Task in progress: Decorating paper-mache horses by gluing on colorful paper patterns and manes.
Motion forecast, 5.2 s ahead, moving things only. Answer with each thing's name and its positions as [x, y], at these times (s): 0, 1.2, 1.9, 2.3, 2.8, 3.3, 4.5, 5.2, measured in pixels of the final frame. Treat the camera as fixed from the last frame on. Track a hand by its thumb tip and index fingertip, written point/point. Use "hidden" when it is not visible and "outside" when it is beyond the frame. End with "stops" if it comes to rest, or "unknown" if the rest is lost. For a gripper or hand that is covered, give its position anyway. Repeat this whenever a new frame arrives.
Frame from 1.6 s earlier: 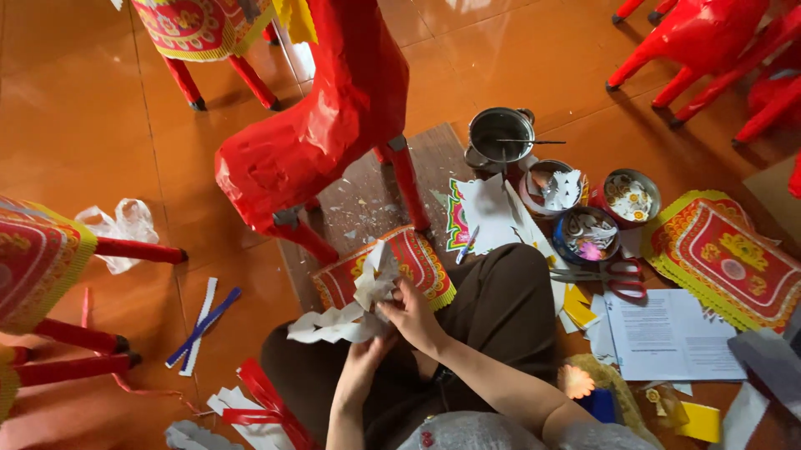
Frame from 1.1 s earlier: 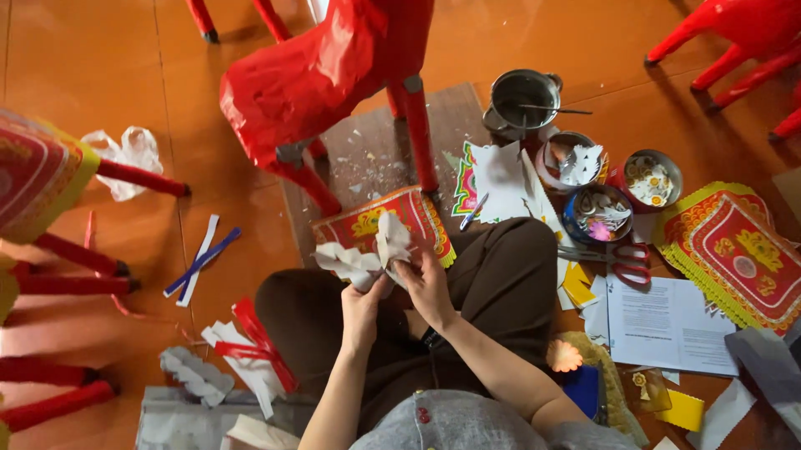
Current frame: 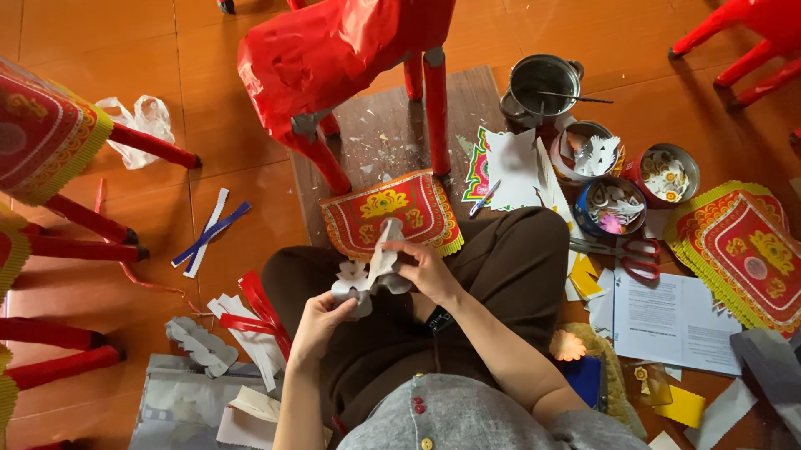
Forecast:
grey scalloped paper cutout: [373, 269] [382, 250] [418, 228] [409, 238] [386, 217] [391, 216] [390, 212] [402, 221]
left hand: [358, 299]/[357, 294] [384, 273]/[380, 261] [215, 362]/[200, 360] [402, 245]/[409, 245] [403, 213]/[395, 216] [383, 212]/[381, 192] [400, 236]/[402, 227] outside
right hand: [392, 270]/[379, 248] [394, 251]/[418, 201] [413, 239]/[429, 210] [410, 240]/[424, 229] [396, 232]/[398, 224] [396, 236]/[399, 237] [443, 209]/[456, 194] [445, 215]/[451, 219]

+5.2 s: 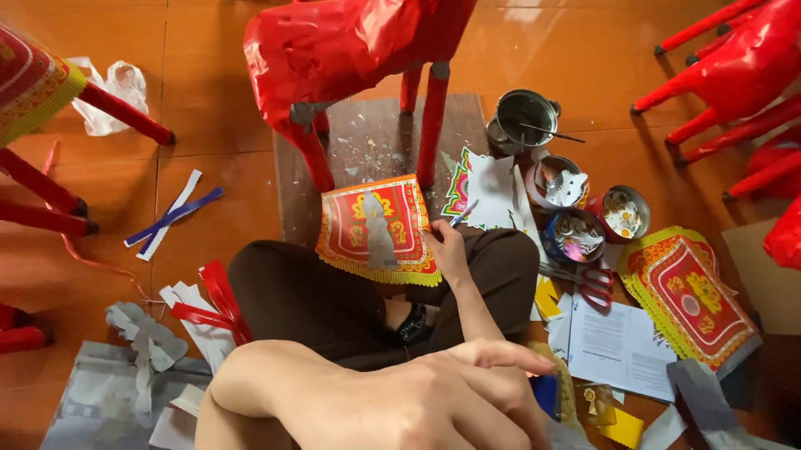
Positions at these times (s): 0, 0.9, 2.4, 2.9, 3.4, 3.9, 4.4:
grey scalloped paper cutout: [378, 233] [383, 232] [400, 236] [398, 201] [368, 128] [370, 122] [373, 123]
red and gold paper saddle panel with yellow fringe: [378, 229] [379, 234] [415, 228] [406, 194] [376, 128] stops
left hand: outside outside [390, 181]/[397, 155] [378, 180]/[381, 166] [267, 81]/[267, 88] [269, 86]/[262, 90] [271, 89]/[263, 95]
right hand: [421, 232]/[426, 236] [410, 242]/[415, 239] [419, 225]/[414, 226] [428, 152]/[427, 141] [444, 76]/[444, 79] [442, 63]/[448, 68] [445, 57]/[452, 69]

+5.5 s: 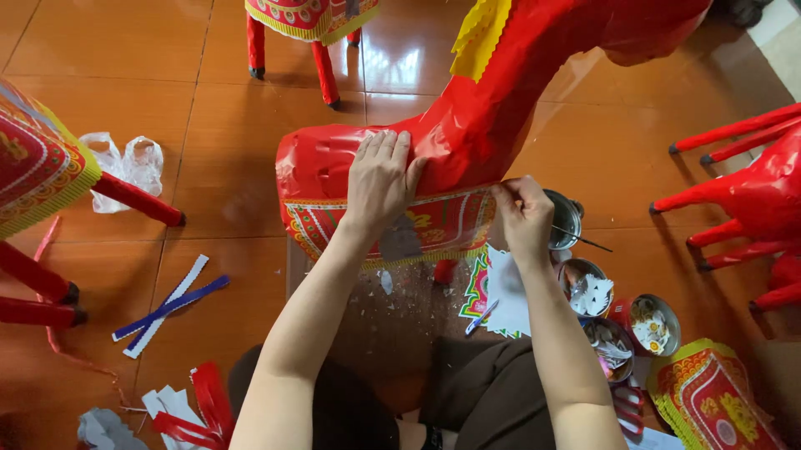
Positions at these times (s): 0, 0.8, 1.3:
left hand: [429, 158]/[408, 131] [433, 162]/[412, 116] [259, 217]/[256, 203]
right hand: [496, 184]/[500, 191] [490, 179]/[533, 126] [415, 219]/[400, 205]

